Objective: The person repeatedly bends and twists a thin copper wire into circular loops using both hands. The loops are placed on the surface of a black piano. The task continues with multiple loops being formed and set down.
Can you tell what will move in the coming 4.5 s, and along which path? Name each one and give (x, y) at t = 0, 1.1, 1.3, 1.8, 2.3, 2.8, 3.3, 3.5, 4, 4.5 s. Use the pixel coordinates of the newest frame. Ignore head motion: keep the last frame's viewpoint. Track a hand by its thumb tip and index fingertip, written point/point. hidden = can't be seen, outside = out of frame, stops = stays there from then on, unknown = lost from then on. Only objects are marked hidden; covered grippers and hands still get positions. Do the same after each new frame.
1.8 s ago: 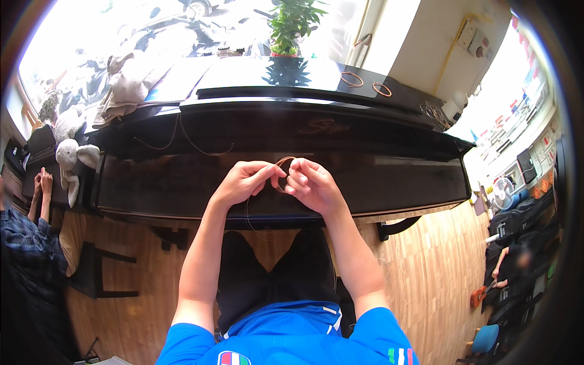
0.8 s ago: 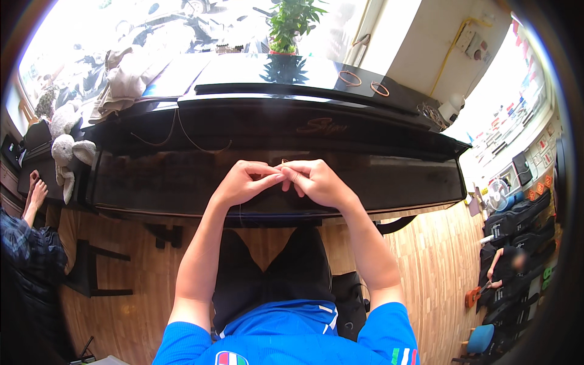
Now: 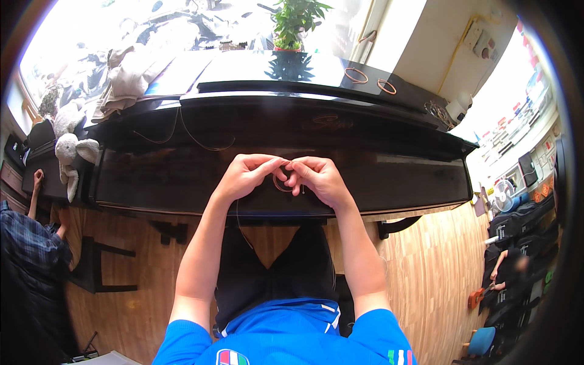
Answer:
left hand: (276, 161)/(284, 163) (279, 168)/(279, 171) (270, 162)/(273, 163) (270, 163)/(273, 163) (270, 162)/(274, 162) (265, 158)/(270, 160) (267, 162)/(272, 163) stops
right hand: (298, 164)/(286, 168) (293, 166)/(285, 170) (308, 160)/(287, 168) (294, 178)/(288, 171) (298, 164)/(298, 148) (302, 169)/(291, 158) (298, 184)/(283, 180) (295, 184)/(287, 180) (298, 167)/(298, 158) (298, 168)/(298, 162)

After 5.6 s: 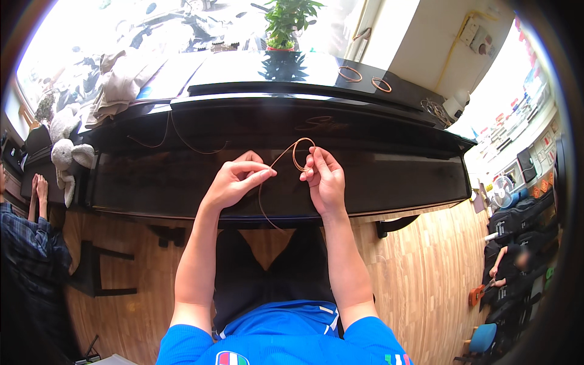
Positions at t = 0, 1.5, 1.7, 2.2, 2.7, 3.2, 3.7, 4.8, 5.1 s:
thin copper wire coil: (304, 155) (285, 160) (286, 160) (278, 163) (297, 157) (296, 170) (297, 174) (258, 149) (267, 157)
left hand: (269, 175)/(273, 173) (263, 158)/(271, 157) (267, 159)/(278, 158) (290, 174)/(281, 154) (275, 220)/(279, 211) (267, 172)/(271, 163) (281, 178)/(279, 164) (240, 149)/(251, 150) (247, 151)/(257, 153)
right hand: (320, 150)/(309, 149) (299, 160)/(292, 159) (299, 160)/(293, 160) (297, 163)/(291, 161) (310, 157)/(304, 157) (309, 156)/(303, 159) (296, 162)/(292, 163) (325, 159)/(337, 151) (333, 156)/(331, 142)

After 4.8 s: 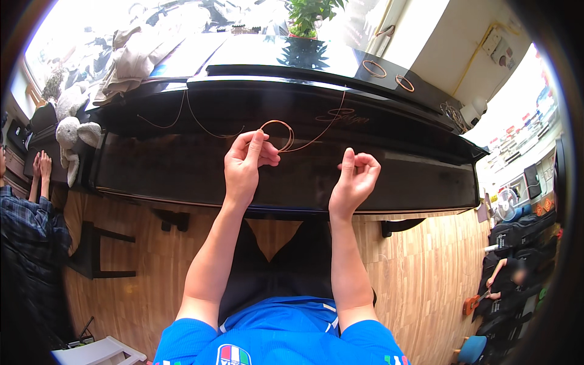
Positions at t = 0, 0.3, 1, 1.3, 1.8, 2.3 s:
thin copper wire coil: (276, 137) (285, 146) (295, 168) stops
left hand: (258, 135)/(268, 137) (265, 138)/(275, 141) (288, 153)/(291, 156) stops
right hand: (344, 153)/(357, 146) (353, 150)/(351, 136) (299, 171)/(300, 149) (310, 159)/(308, 147) (333, 146)/(327, 136) (344, 146)/(338, 143)

